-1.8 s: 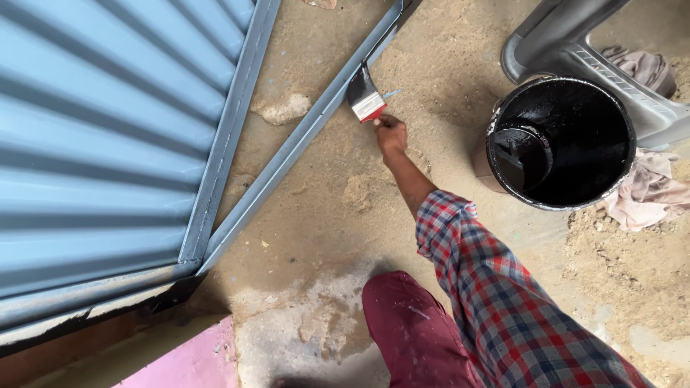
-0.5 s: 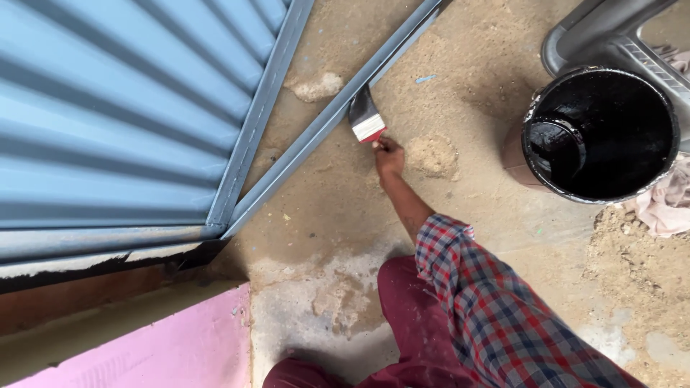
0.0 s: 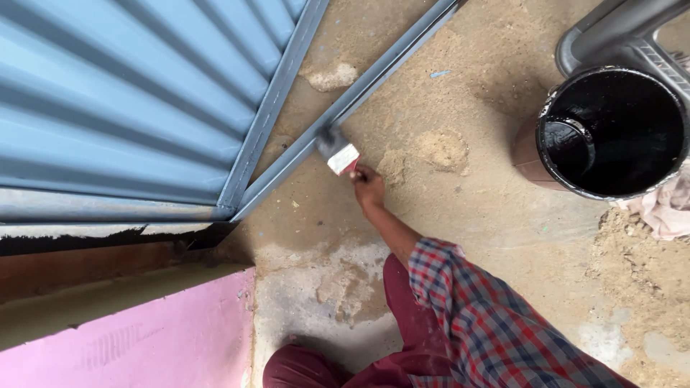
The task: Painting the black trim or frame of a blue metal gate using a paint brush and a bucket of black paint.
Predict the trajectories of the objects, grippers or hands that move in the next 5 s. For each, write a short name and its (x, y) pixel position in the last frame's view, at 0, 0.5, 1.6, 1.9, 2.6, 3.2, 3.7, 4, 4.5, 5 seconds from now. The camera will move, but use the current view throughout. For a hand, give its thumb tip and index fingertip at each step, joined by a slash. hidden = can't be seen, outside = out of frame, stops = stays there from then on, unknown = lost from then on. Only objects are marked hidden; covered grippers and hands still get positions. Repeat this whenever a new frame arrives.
red-handled paint brush: (343, 158) (374, 146) (299, 206) (293, 253) (265, 240) (271, 251) (287, 217) (304, 202) (339, 179) (282, 219)
right hand: (354, 173)/(357, 167) (375, 165)/(380, 161) (303, 223)/(309, 216) (304, 264)/(305, 257) (277, 251)/(279, 244) (284, 261)/(285, 255) (298, 230)/(299, 223) (312, 215)/(314, 209) (342, 196)/(345, 191) (292, 233)/(294, 228)

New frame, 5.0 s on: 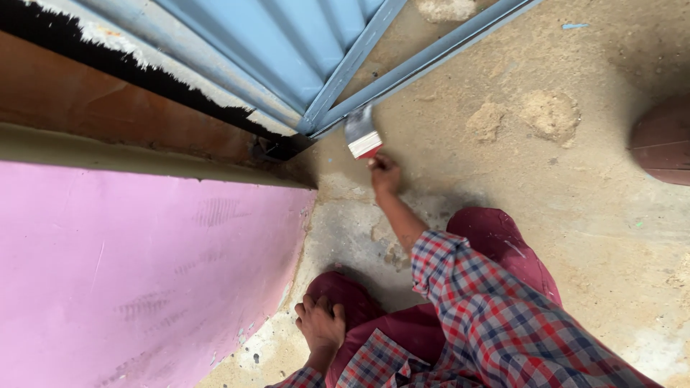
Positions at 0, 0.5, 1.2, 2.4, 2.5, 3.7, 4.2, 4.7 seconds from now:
red-handled paint brush: (364, 143) (395, 163) outside outside (674, 106) (519, 39) outside outside
left hand: (338, 307)/(328, 304) (337, 304)/(326, 297) (439, 242)/(423, 228) (588, 146)/(605, 148) (568, 172)/(570, 167) (497, 208)/(495, 205) stops
right hand: (371, 160)/(373, 155) (400, 183)/(402, 180) outside outside (656, 156)/(663, 135) (531, 68)/(530, 54) outside (595, 10)/outside

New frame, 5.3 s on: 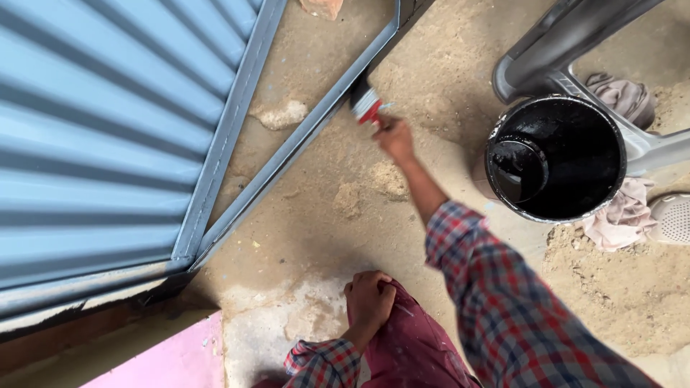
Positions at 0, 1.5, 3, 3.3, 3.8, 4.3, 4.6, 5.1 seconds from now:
red-handled paint brush: (367, 105) (357, 128) (293, 214) (365, 119) (333, 217) (602, 155) (561, 157) (563, 173)
left hand: (391, 289)/(389, 283) (387, 290)/(387, 285) (386, 277)/(386, 275) (388, 282)/(389, 277) (394, 282)/(393, 277) (378, 297)/(379, 284) (371, 341)/(372, 313) outside/(302, 387)
right hand: (376, 134)/(378, 113) (367, 140)/(368, 140) (311, 225)/(306, 216) (366, 152)/(367, 134) (359, 237)/(353, 220) (659, 184)/(631, 171) (579, 158)/(575, 146) (598, 172)/(583, 164)

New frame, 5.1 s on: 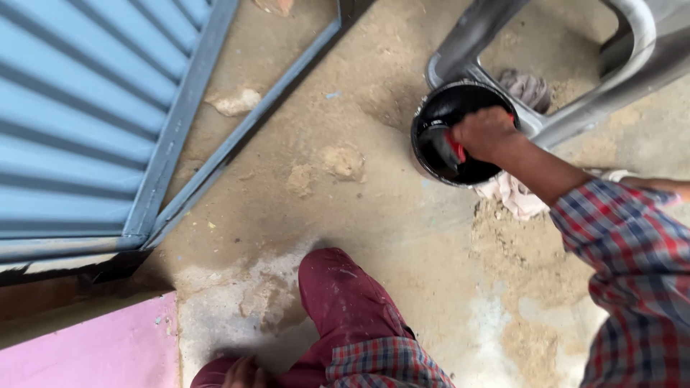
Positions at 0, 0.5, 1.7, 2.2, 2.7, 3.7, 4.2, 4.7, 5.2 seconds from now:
red-handled paint brush: (448, 145) (482, 130) (261, 179) (253, 175) (293, 130) (201, 230) (211, 228) stops
left hand: (261, 364)/(256, 355) outside (240, 367)/(208, 371) stops
right hand: (469, 141)/(462, 138) (503, 166)/(498, 138) (275, 197)/(274, 199) (271, 195)/(263, 187) (302, 154)/(298, 142) (216, 249)/(209, 242) (227, 244)/(222, 238) stops

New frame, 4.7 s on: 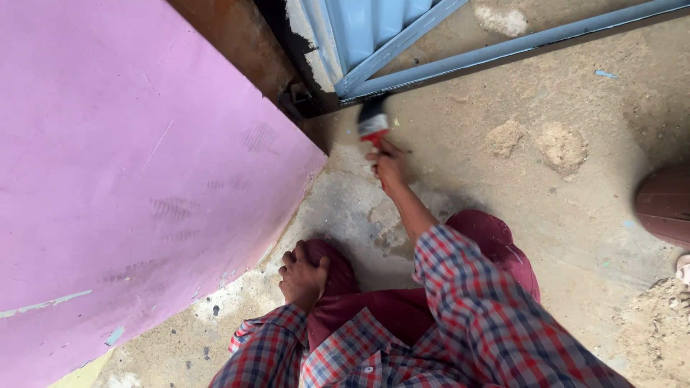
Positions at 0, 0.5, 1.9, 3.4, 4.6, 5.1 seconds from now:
red-handled paint brush: (373, 126) (374, 128) (358, 139) (362, 147) (355, 131) (358, 145)
right hand: (378, 154)/(375, 143) (373, 150)/(369, 145) (370, 154)/(366, 146) (372, 164)/(368, 154) (361, 149)/(358, 140) (369, 164)/(365, 157)

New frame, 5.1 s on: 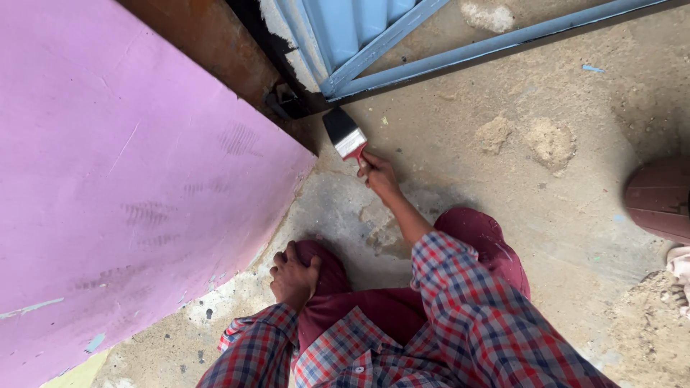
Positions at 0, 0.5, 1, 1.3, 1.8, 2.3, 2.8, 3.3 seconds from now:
red-handled paint brush: (350, 142) (372, 123) (430, 99) (433, 111) (378, 113) (356, 147) (383, 133) (386, 113)
right hand: (362, 161)/(358, 153) (381, 143)/(377, 138) (436, 118)/(434, 110) (435, 133)/(426, 131) (381, 133)/(379, 123) (366, 169)/(366, 156) (395, 150)/(392, 143) (381, 137)/(382, 125)

